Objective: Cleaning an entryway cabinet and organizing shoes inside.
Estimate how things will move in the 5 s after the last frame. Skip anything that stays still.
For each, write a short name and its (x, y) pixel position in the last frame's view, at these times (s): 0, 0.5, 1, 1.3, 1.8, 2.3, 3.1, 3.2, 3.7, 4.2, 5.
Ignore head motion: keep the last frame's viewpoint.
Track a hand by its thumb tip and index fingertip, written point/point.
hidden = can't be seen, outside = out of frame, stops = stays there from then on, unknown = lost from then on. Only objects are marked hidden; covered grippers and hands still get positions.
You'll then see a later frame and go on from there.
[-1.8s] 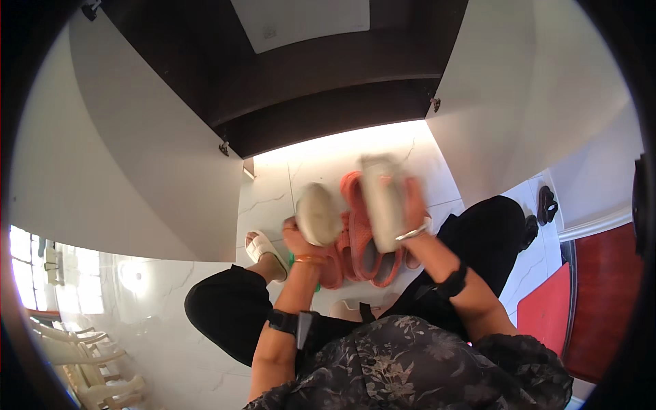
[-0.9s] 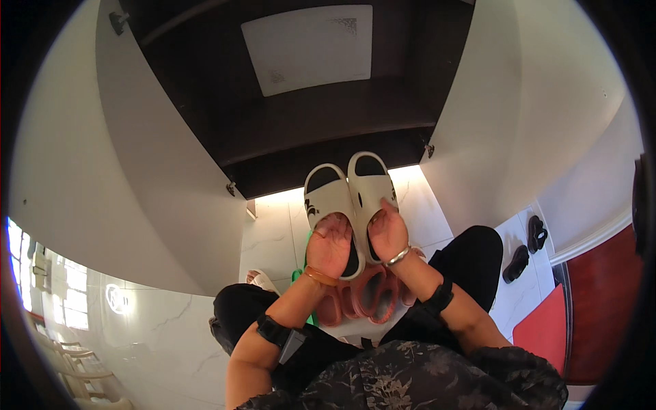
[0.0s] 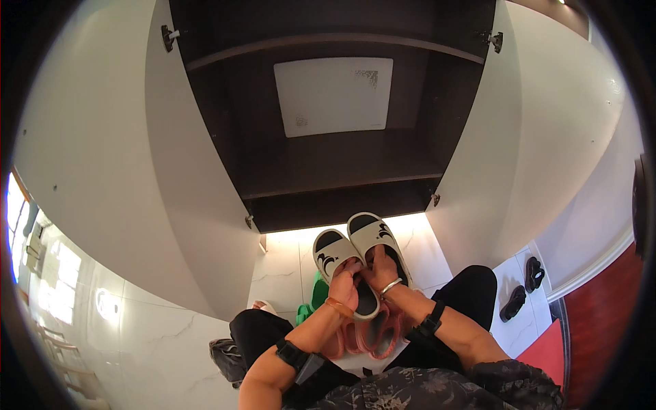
white slide with black insole: (339, 262) (331, 255) (283, 224) (269, 216) stops
white slide with black insole: (377, 244) (358, 242) (310, 223) (291, 214) (292, 208) stops
green slide: (305, 314) (305, 314) (305, 314) (305, 314) (305, 314) (305, 314) (322, 290) (328, 283) (262, 264) (264, 257) (308, 247)
green slide: (320, 292) (320, 292) (320, 292) (320, 292) (320, 292) (320, 292) (320, 292) (320, 292) (320, 292) (328, 285) (383, 241)
left hand: (358, 264)/(357, 255) (362, 264)/(369, 257) (299, 260)/(298, 254) (304, 265)/(302, 258) (284, 249)/(280, 244) (285, 251)/(276, 244) (276, 255)/(269, 249) (281, 262)/(274, 254) (273, 273)/(244, 258) (275, 271)/(250, 262) (318, 264)/(335, 248)
right hand: (360, 267)/(374, 249) (359, 253)/(365, 251) (295, 210)/(302, 208) (282, 199)/(286, 187) (331, 227)/(328, 223) (321, 327)/(319, 319) (321, 304)/(317, 293) (327, 294)/(325, 283) (315, 268)/(313, 259) (314, 304)/(316, 291) (416, 233)/(409, 225)

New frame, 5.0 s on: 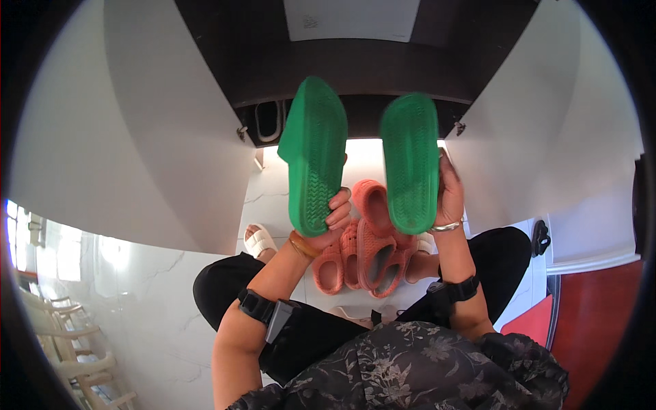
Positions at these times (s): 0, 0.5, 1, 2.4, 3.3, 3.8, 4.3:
green slide: (314, 156) (369, 168) (364, 172) (332, 115) (325, 114) stops
green slide: (411, 162) (438, 172) (415, 166) (356, 118) (353, 112) stops
coral ribbed slipper: (372, 205) (372, 205) hidden hidden (376, 206) (386, 191) (455, 184)
coral ribbed slipper: (397, 209) (397, 209) hidden hidden (403, 205) (400, 225) (380, 204)
left hand: (322, 183)/(345, 164) (359, 189)/(375, 181) (348, 192)/(339, 183) (333, 210)/(325, 201) (324, 183)/(319, 174) (325, 175)/(319, 164) (338, 189)/(361, 192)
right hand: (444, 159)/(435, 148) (445, 167)/(454, 157) (396, 184)/(418, 164) (347, 97)/(352, 87) (383, 200)/(395, 197) (405, 193)/(398, 194) (431, 213)/(424, 209)

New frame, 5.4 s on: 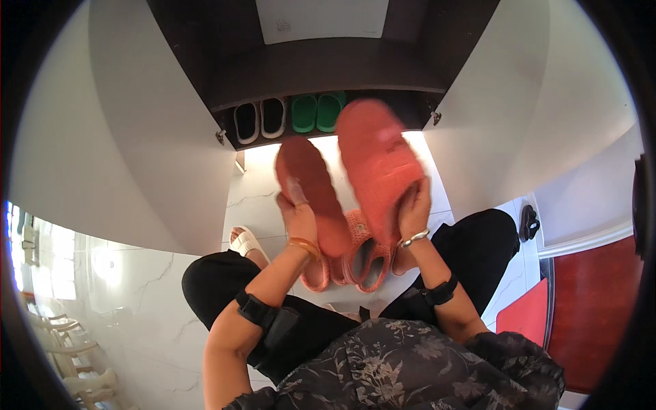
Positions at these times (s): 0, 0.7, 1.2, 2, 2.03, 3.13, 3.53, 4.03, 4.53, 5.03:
coral ribbed slipper: (377, 166) (384, 203) (427, 170) (375, 158) (378, 153) (390, 66) (400, 76) (393, 60) stops
coral ribbed slipper: (313, 195) (350, 194) (329, 174) (395, 188) (401, 181) (426, 68) (431, 72) (426, 64) stops
pink knitted slipper with gray lining: (359, 251) (359, 251) (359, 251) (359, 251) (359, 251) (359, 251) (359, 251) (359, 251) (364, 235) (420, 144)
pink knitted slipper with gray lining: (375, 270) (375, 270) (375, 270) (375, 270) (375, 270) (375, 270) (375, 270) (375, 270) (367, 270) (375, 183)
left hand: (294, 182)/(296, 187) (311, 179)/(341, 178) (290, 170)/(329, 167) (316, 198)/(318, 198) (318, 198)/(320, 196) (333, 203)/(334, 200) (330, 186)/(331, 181) (321, 176)/(322, 169) (318, 174)/(318, 167) (329, 173)/(333, 187)
right hand: (410, 184)/(414, 173) (386, 208)/(378, 207) (423, 187)/(402, 179) (391, 172)/(393, 160) (395, 162)/(399, 149) (412, 64)/(414, 53) (406, 90)/(409, 79) (364, 269)/(370, 273) (371, 231)/(366, 232) (395, 191)/(396, 165)

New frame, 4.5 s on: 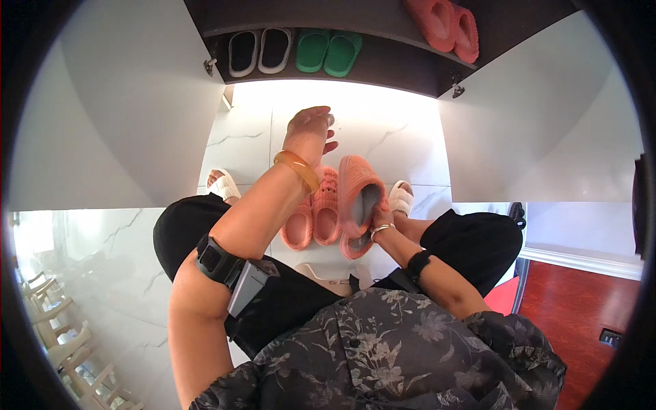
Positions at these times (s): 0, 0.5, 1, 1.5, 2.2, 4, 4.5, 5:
pink knitted slipper with gray lining: (360, 195) (457, 113) (462, 123) (423, 131) (463, 113) (409, 137) (464, 132) (475, 128)
pink knitted slipper with gray lining: (360, 236) (395, 144) (384, 135) (359, 116) (348, 124) (364, 138) (390, 135) (400, 130)
left hand: (329, 119)/(329, 111) (345, 120)/(339, 137) (378, 151)/(367, 130) (338, 106)/(353, 111) (302, 103)/(333, 104) (345, 136)/(354, 124) (319, 85)/(327, 88) (342, 106)/(382, 125)
right hand: (368, 192)/(361, 192) (413, 157)/(419, 128) (454, 141)/(437, 123) (447, 132)/(444, 121) (440, 120)/(441, 107) (422, 127)/(413, 112) (450, 127)/(435, 110) (454, 123)/(429, 104)

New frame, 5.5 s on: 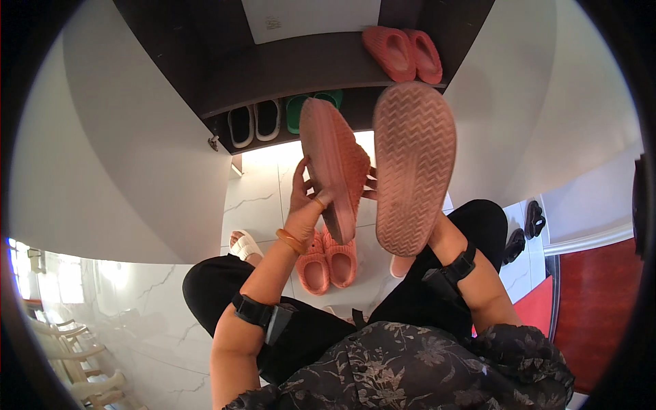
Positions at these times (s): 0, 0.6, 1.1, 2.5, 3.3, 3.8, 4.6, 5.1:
pink knitted slipper with gray lining: (413, 169) (400, 173) (374, 183) (325, 50) (318, 57) stops
pink knitted slipper with gray lining: (334, 169) (341, 172) (398, 193) (369, 61) (356, 54) stops
pink fuzzy slipper with face: (313, 266) (313, 266) (313, 266) (313, 266) (313, 266) (320, 265) (409, 155) (387, 174)
pink fuzzy slipper with face: (341, 260) (341, 260) (341, 260) (341, 260) (341, 260) (348, 246) (354, 166) (320, 178)
left hand: (335, 189)/(306, 159) (361, 207)/(324, 162) (326, 180)/(298, 161) (277, 149)/(275, 145) (266, 142)/(267, 136) (253, 156)/(254, 149) (307, 171)/(309, 175) (331, 200)/(329, 188)
right hand: (408, 166)/(381, 154) (387, 172)/(373, 163) (383, 174)/(378, 167) (340, 32)/(346, 33) (332, 224)/(331, 224) (330, 270)/(347, 262) (395, 191)/(388, 175) (388, 176)/(373, 173)

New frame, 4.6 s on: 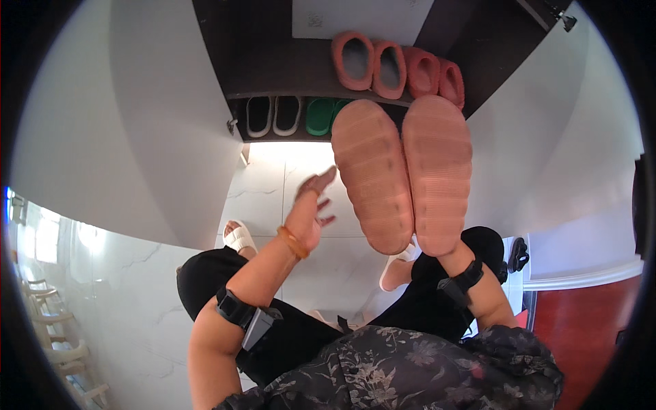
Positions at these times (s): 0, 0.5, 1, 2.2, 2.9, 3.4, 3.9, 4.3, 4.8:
pink fuzzy slipper with face: (437, 174) (405, 189) (360, 199) (430, 171) (300, 226) (314, 224) (320, 222) (280, 172) (244, 91)
pink fuzzy slipper with face: (372, 176) (333, 182) (325, 199) (327, 215) (335, 238) (339, 239) (341, 236) (323, 173) (298, 73)
left hand: (329, 173)/(324, 178) (346, 205)/(341, 193) (328, 194)/(338, 202) (344, 236)/(334, 222) (270, 151)/(271, 140) (272, 148)/(276, 137) (281, 158)/(284, 148) (243, 149)/(236, 136) (237, 153)/(230, 146)
right hand: (409, 205)/(403, 190) (399, 191)/(385, 186) (340, 220)/(331, 222) (421, 155)/(428, 140) (309, 236)/(315, 231) (315, 247)/(328, 245) (315, 244)/(329, 246) (309, 185)/(317, 182) (283, 79)/(294, 76)

